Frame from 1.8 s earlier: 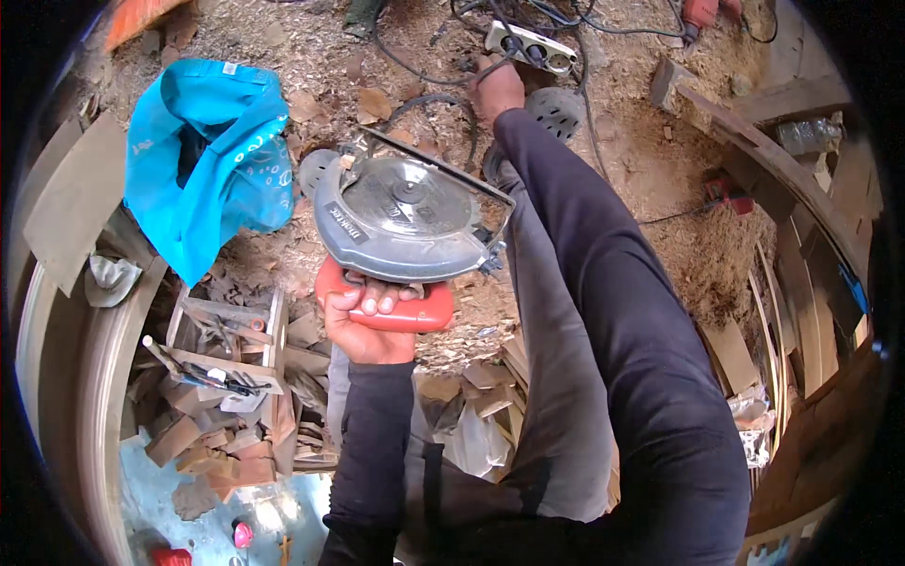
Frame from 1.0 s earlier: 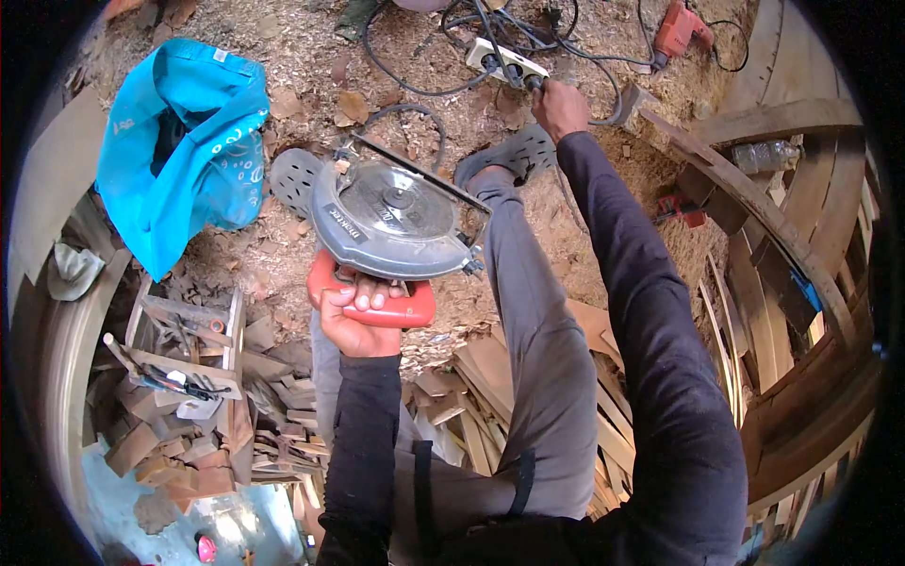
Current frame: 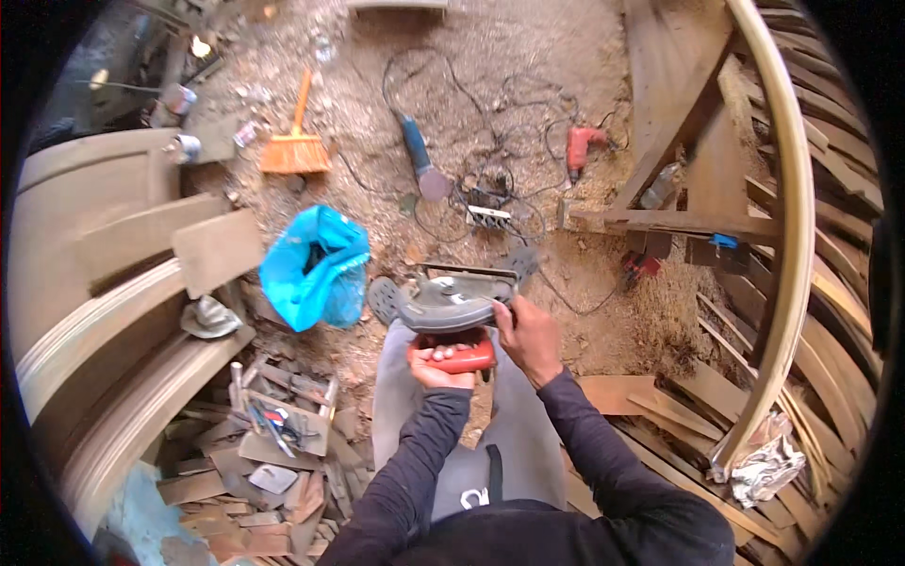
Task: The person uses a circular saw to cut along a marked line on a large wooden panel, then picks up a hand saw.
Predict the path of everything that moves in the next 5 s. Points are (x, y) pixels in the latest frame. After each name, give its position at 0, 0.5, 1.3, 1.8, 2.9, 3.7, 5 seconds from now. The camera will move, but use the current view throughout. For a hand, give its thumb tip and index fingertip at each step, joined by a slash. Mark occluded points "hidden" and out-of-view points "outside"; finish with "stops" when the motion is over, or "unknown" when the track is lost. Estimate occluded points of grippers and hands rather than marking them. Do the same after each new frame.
red and grey circular saw: (455, 318) (543, 445) (616, 505) (623, 487) (615, 487) (650, 483) (648, 464)
left hand: (428, 346)/(428, 345) (497, 447)/(498, 458) (549, 488)/(550, 502) (562, 467)/(572, 475) (533, 480)/(543, 483) (598, 488)/(604, 478) (604, 465)/(596, 467)
right hand: (495, 309)/(511, 315) (620, 421)/(619, 422) (674, 516)/(692, 496) (675, 506)/(693, 482) (645, 515)/(669, 497) (687, 493)/(677, 483) (701, 465)/(690, 460)

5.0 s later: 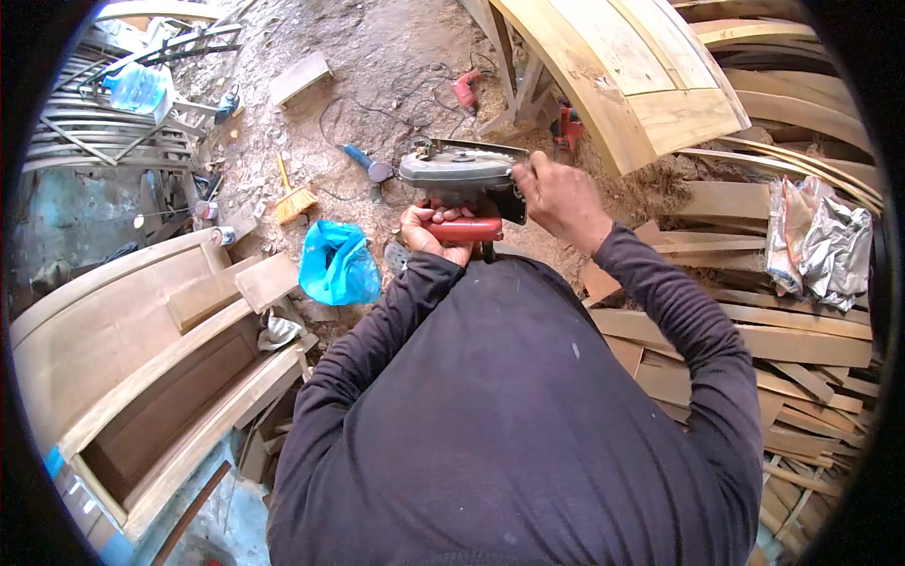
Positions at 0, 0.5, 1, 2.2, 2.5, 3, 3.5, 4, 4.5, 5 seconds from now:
red and grey circular saw: (461, 187) (463, 188) (468, 189) (508, 200) (570, 248) (611, 322) (529, 286) (546, 312) (622, 337) (726, 206)
black power cord with plug: hidden hidden hidden hidden (566, 299) (566, 299) (566, 299) (566, 299) (482, 302) (518, 137)
left hand: (428, 205)/(429, 212) (435, 202)/(434, 207) (437, 202)/(438, 208) (503, 237)/(532, 243) (424, 209)/(432, 193) (517, 235)/(518, 216) (506, 252)/(513, 291) (475, 198)/(484, 246) (436, 262)/(451, 250) (406, 49)/(401, 65)
right hand: (525, 164)/(540, 177) (522, 183)/(530, 174) (517, 169)/(529, 174) (482, 211)/(484, 205) (565, 260)/(570, 242) (606, 331)/(614, 324) (480, 312)/(501, 300) (537, 324)/(554, 316) (610, 380)/(615, 387) (730, 219)/(739, 219)

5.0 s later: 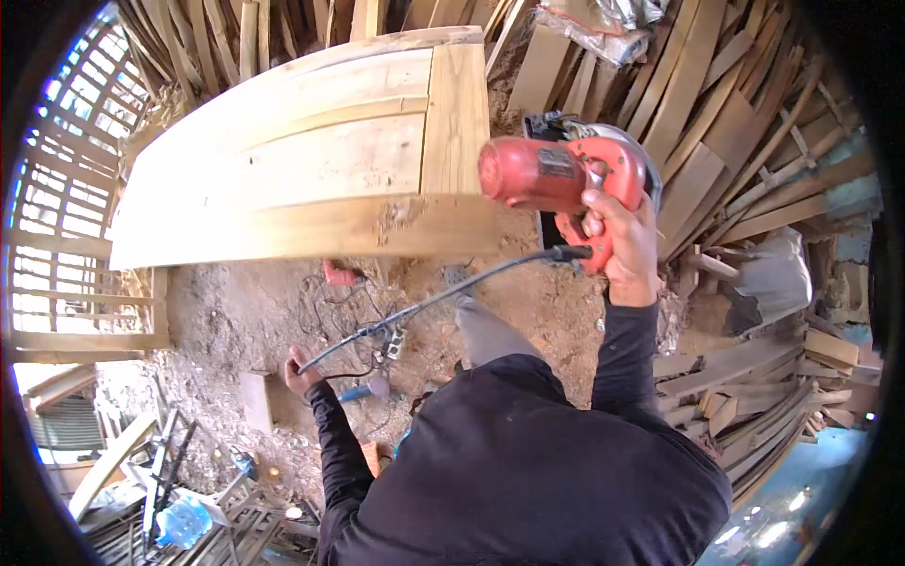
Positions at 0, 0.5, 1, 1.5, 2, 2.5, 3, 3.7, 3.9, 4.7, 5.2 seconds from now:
red and grey circular saw: (577, 181) (495, 65) (473, 57) (472, 58) (464, 65) (461, 65) (458, 62) (457, 55) (462, 57) (473, 43) (459, 60)
black power cord with plug: (417, 307) (362, 215) (335, 200) (324, 213) (327, 216) (350, 187) (350, 187) (350, 187) (350, 187) (303, 142) (324, 184)
left hand: (290, 344)/(303, 354) (302, 324)/(318, 329) (272, 326)/(297, 319) (274, 322)/(297, 318) (278, 327)/(299, 322) (256, 282)/(280, 264) (254, 264)/(267, 264) (260, 276)/(260, 277) (251, 268)/(258, 272) (230, 286)/(240, 290) (250, 245)/(256, 263)
right hand: (592, 191)/(594, 170) (483, 61)/(491, 57) (452, 48)/(466, 43) (435, 48)/(451, 46) (422, 50)/(438, 47) (421, 50)/(434, 49) (418, 50)/(430, 48) (419, 44)/(432, 39) (423, 44)/(437, 41) (442, 35)/(447, 41) (421, 45)/(433, 46)

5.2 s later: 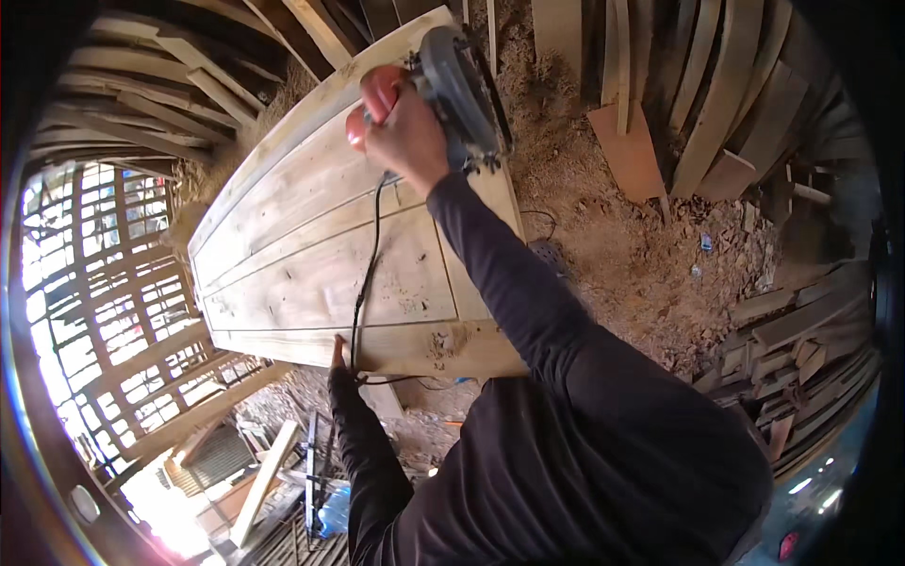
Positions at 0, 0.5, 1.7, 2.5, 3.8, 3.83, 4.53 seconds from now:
red and grey circular saw: (436, 102) (448, 79) (458, 80) (404, 124) (709, 388) (708, 385) (692, 323)
black power cord with plug: (363, 290) (362, 281) (360, 277) (385, 282) (575, 283) stops
left hand: (327, 328)/(340, 329) (328, 331)/(341, 327) (329, 331)/(347, 327) (340, 334)/(363, 329) (358, 298)/(354, 302) (374, 276)/(370, 286) (379, 316)/(375, 337)
right hand: (371, 113)/(388, 99) (370, 104)/(387, 79) (364, 103)/(385, 81) (407, 154)/(424, 127) (692, 386)/(698, 371) (698, 393)/(704, 378) (707, 303)/(696, 298)

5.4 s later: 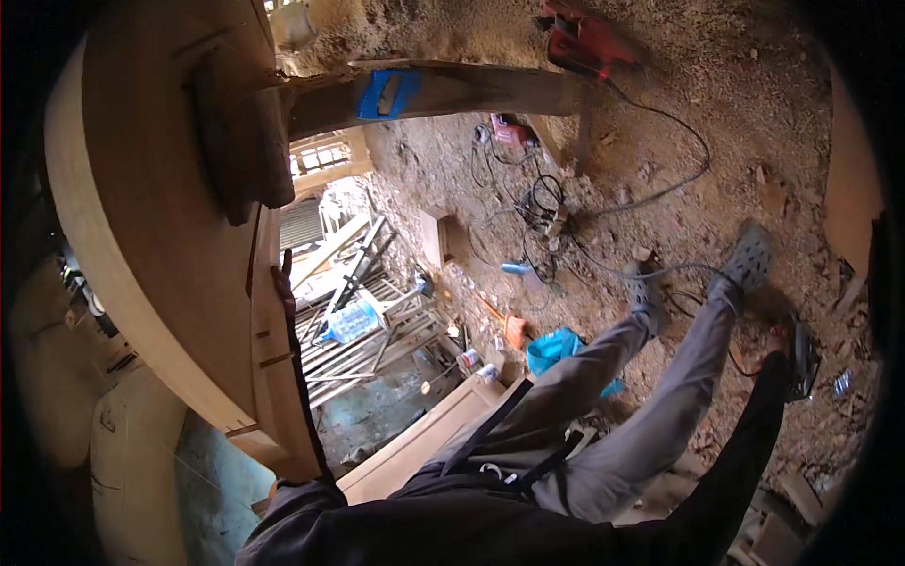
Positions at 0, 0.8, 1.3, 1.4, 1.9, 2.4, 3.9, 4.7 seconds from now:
hand saw with blue handle: (410, 93) hidden hidden hidden (828, 257) hidden hidden hidden
right hand: (767, 331)/(774, 326) (399, 137)/(397, 109) (461, 171)/(468, 147) (497, 210)/(505, 182) (771, 417)/(785, 404) unknown

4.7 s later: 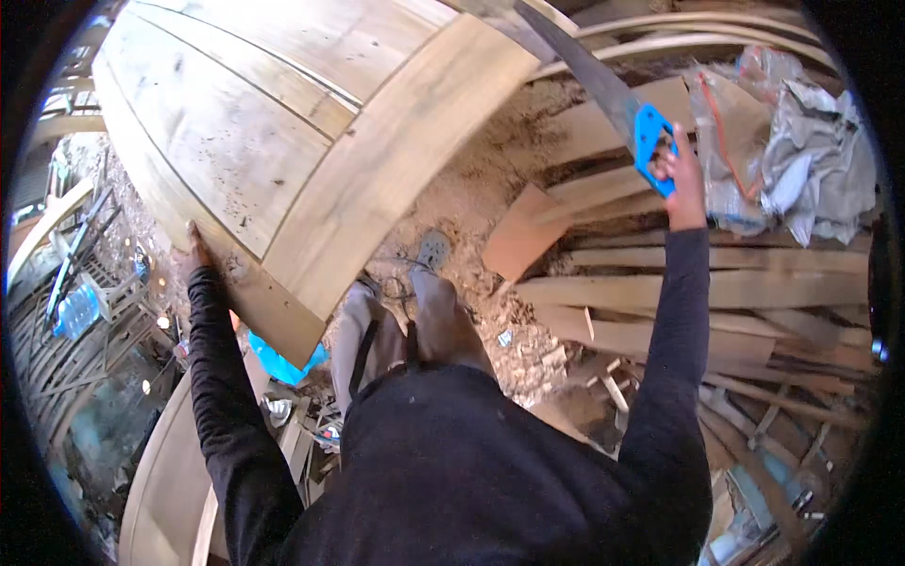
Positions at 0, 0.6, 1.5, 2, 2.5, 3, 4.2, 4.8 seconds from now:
hand saw with blue handle: (619, 110) (610, 93) (656, 212) (539, 291) (422, 256) (316, 156) hidden (266, 107)
left hand: (195, 210)/(184, 225) (191, 213)/(178, 234) (191, 216)/(182, 235) (214, 194)/(197, 206) (193, 173)/(202, 165) (158, 213)/(173, 196) (173, 215)/(183, 200) (152, 190)/(151, 179)
right hand: (677, 123)/(666, 137) (657, 87)/(647, 102) (676, 258)/(654, 253) (562, 348)/(546, 338) (408, 268)/(409, 264) (307, 162)/(316, 161) (293, 148)/(318, 137) (425, 297)/(433, 298)

